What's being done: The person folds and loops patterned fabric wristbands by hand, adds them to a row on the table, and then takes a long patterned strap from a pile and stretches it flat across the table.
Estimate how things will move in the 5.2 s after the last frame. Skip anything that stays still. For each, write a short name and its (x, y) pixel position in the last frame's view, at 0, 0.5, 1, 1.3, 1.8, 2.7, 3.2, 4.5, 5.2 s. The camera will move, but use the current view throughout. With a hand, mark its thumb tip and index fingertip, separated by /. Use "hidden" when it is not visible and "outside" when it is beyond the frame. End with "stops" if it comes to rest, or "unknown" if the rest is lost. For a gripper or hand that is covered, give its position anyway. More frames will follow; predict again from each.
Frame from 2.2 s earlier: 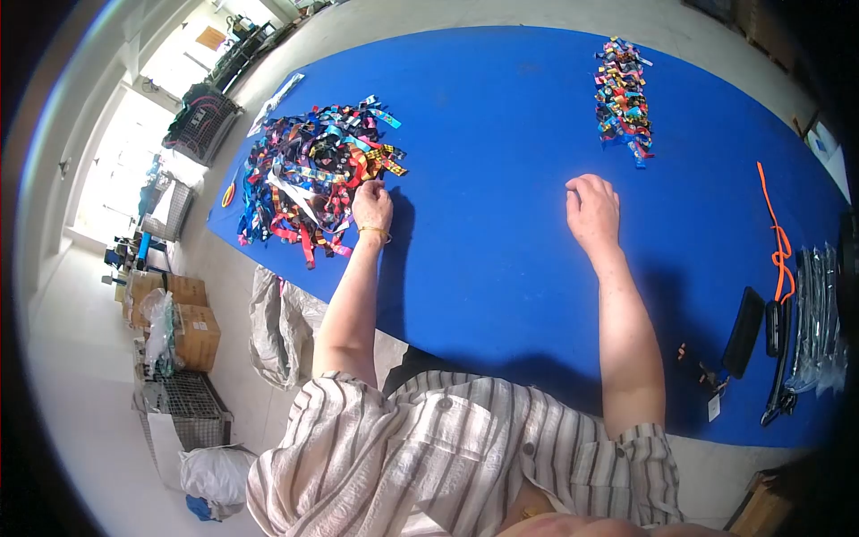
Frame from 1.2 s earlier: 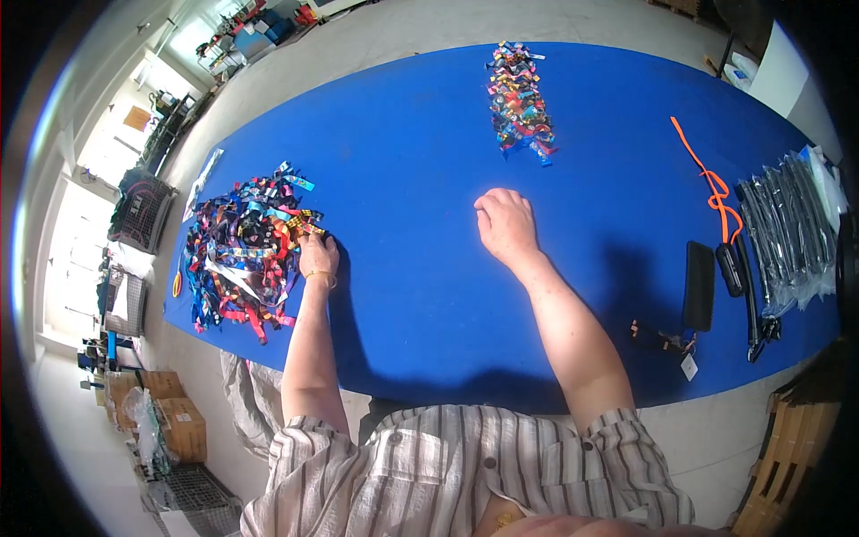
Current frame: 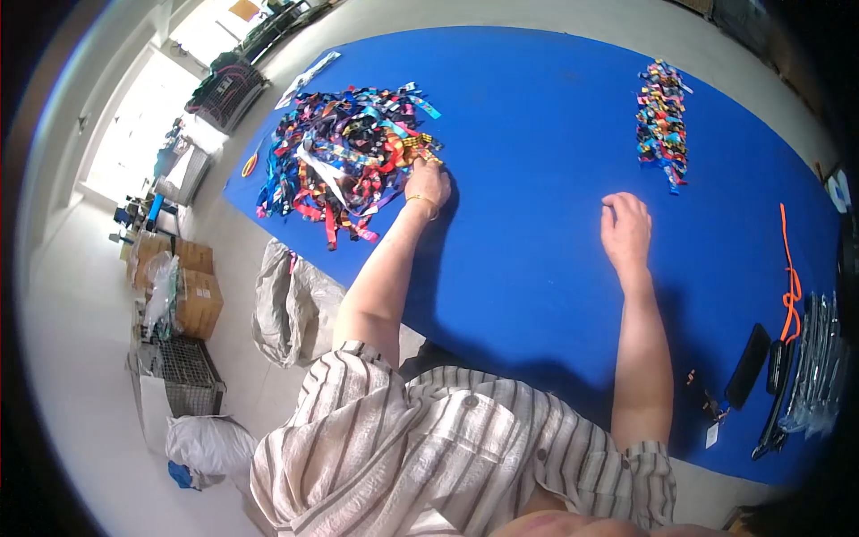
blue patterned fabric wristband: hidden hidden hidden hidden hidden hidden (319, 131) (466, 216) (518, 226)
left hand: (444, 175)/(433, 169) (367, 172)/(368, 171) (339, 166)/(338, 175) (340, 167)/(344, 172) (348, 166)/(350, 171) (319, 146)/(318, 148) (321, 136)/(318, 140) (535, 250)/(534, 250) (428, 195)/(435, 183)
right hand: (609, 209)/(609, 202) (608, 210)/(607, 201) (605, 209)/(605, 201) (604, 209)/(603, 200) (606, 210)/(605, 202) (606, 208)/(605, 201) (605, 208)/(603, 201) (564, 224)/(563, 216) (539, 234)/(536, 229)

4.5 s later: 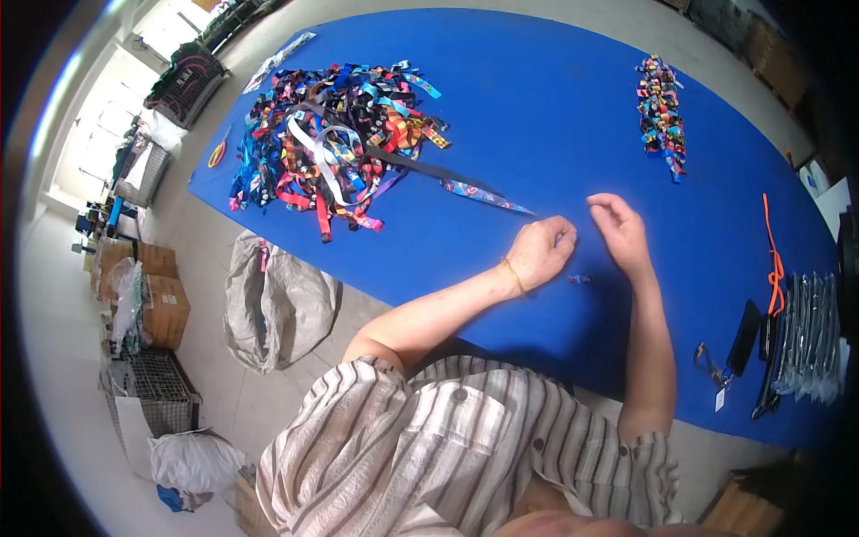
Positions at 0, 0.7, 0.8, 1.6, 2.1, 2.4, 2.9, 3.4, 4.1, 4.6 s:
blue patterned fabric wristband: (497, 200) (544, 211) (543, 209) (569, 207) (597, 211) (637, 205) (645, 219) (642, 210) (660, 206) (672, 196)
black fabric strap: (407, 164) (394, 160) (390, 159) (415, 156) (408, 161) stops
left hand: (572, 235)/(568, 235) (441, 178)/(447, 165) (438, 179)/(444, 171) (393, 154)/(383, 140) (581, 221)/(589, 198) (585, 198)/(589, 199) (623, 196)/(628, 199) (639, 206)/(639, 204) (639, 214)/(640, 216) (631, 229)/(636, 224)
right hand: (594, 210)/(591, 202) (573, 220)/(566, 214) (574, 219)/(568, 214) (602, 211)/(595, 213) (613, 214)/(601, 212) (652, 213)/(642, 209) (666, 212)/(672, 200) (648, 216)/(646, 214) (680, 211)/(665, 210) (686, 212)/(674, 199)

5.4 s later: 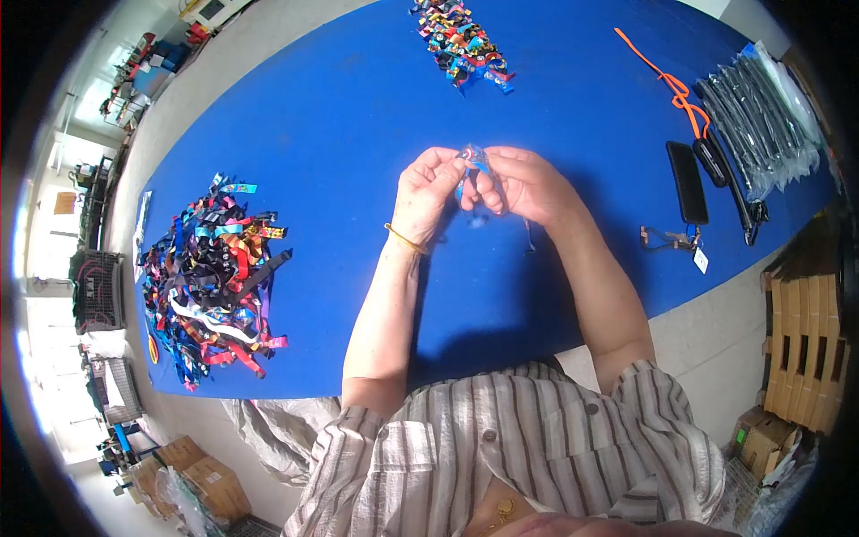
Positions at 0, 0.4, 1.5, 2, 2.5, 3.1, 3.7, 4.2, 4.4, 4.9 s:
blue patterned fabric wristband: (472, 156) (465, 154) (441, 164) (443, 164) (433, 162) (470, 181) (435, 181) (430, 178) (429, 178) (466, 175)
left hand: (464, 162)/(469, 159) (465, 172)/(467, 170) (426, 160)/(439, 161) (419, 158)/(428, 157) (418, 159)/(429, 157) (470, 183)/(473, 184) (416, 164)/(428, 161) (414, 161)/(427, 160) (414, 162)/(426, 160) (448, 173)/(457, 173)
right hand: (489, 154)/(464, 162) (477, 166)/(456, 157) (476, 159)/(473, 150) (439, 224)/(454, 223) (466, 175)/(471, 186) (468, 166)/(471, 166) (457, 199)/(456, 190) (468, 192)/(467, 187) (481, 174)/(481, 168) (483, 157)/(472, 160)

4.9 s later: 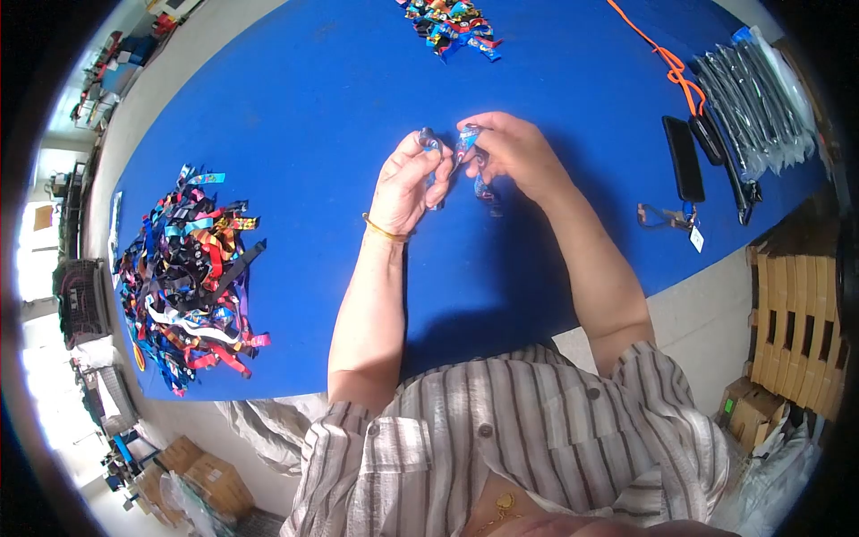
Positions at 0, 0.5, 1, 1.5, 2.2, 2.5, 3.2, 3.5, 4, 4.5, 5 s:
blue patterned fabric wristband: (454, 150) (465, 150) (465, 153) (451, 148) (450, 146) (457, 149) (473, 147) (474, 139) (470, 139) (448, 126) (431, 127)
left hand: (434, 149)/(444, 148) (446, 156)/(458, 156) (450, 157)/(467, 156) (448, 149)/(458, 150) (446, 147)/(451, 147) (420, 131)/(426, 133) (441, 122)/(449, 130) (468, 134)/(468, 147) (467, 137)/(464, 150) (436, 120)/(435, 124) (420, 123)/(420, 124)
right hand: (474, 130)/(460, 133) (472, 136)/(457, 128) (468, 138)/(465, 139) (461, 142)/(458, 139) (457, 145)/(456, 143) (478, 119)/(477, 115) (481, 119)/(475, 120) (479, 124)/(472, 125) (476, 123)/(465, 125) (467, 144)/(458, 140) (454, 173)/(455, 168)

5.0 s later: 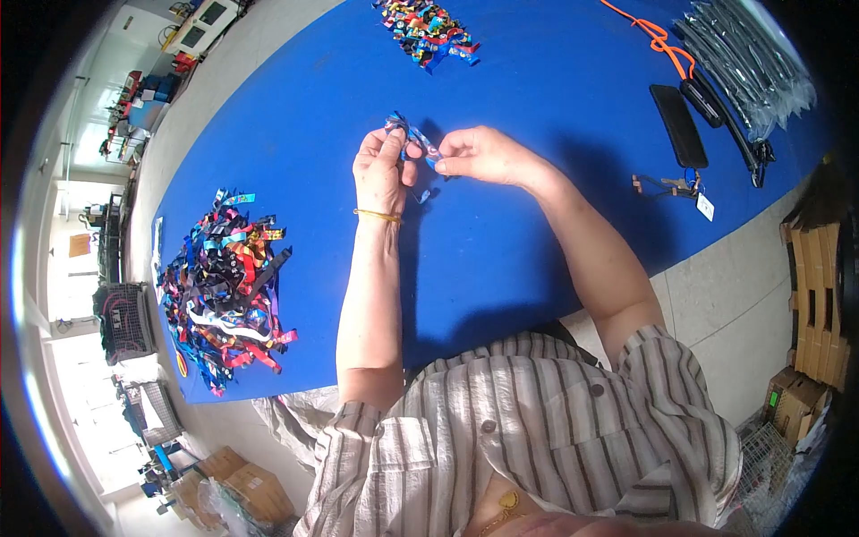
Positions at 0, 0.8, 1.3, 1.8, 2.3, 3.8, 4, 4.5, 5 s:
blue patterned fabric wristband: (409, 132) (431, 137) stops
left hand: (398, 129)/(400, 131) (403, 132)/(405, 131) (392, 129)/(395, 128) (413, 135)/(418, 137) (408, 132)/(419, 136) (418, 133)/(423, 139) (425, 138)/(425, 146) (421, 135)/(426, 138) (412, 131)/(421, 136)
right hand: (436, 168)/(440, 165) (450, 119)/(449, 127) (449, 116)/(444, 124) (449, 116)/(442, 123) (450, 121)/(445, 130) (439, 127)/(436, 139) (440, 124)/(437, 136) (439, 135)/(439, 148) (442, 126)/(440, 137)

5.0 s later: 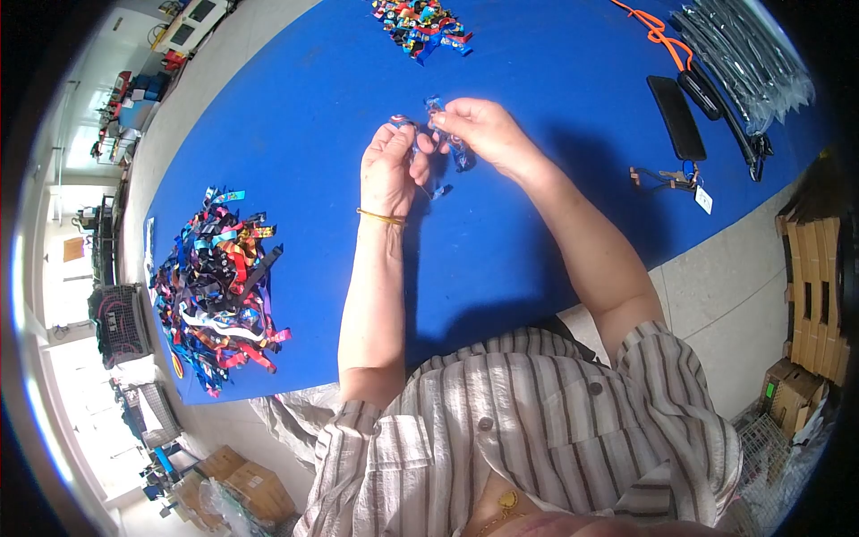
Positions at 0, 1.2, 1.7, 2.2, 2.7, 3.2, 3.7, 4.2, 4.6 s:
blue patterned fabric wristband: (427, 130) (415, 137) (427, 135) (430, 147) (445, 150) (448, 158) (434, 146) (420, 149) (429, 144)
left hand: (403, 123)/(412, 127) (412, 139)/(404, 143) (412, 141)/(413, 135) (427, 144)/(430, 137) (431, 141)/(431, 140) (440, 147)/(436, 146) (426, 140)/(422, 148) (413, 144)/(405, 150) (426, 154)/(410, 156)
right hand: (434, 117)/(432, 129) (423, 136)/(429, 146) (430, 132)/(437, 141) (436, 149)/(448, 156) (439, 131)/(448, 149) (433, 134)/(442, 149) (432, 126)/(436, 130) (433, 150)/(434, 144) (439, 157)/(429, 133)

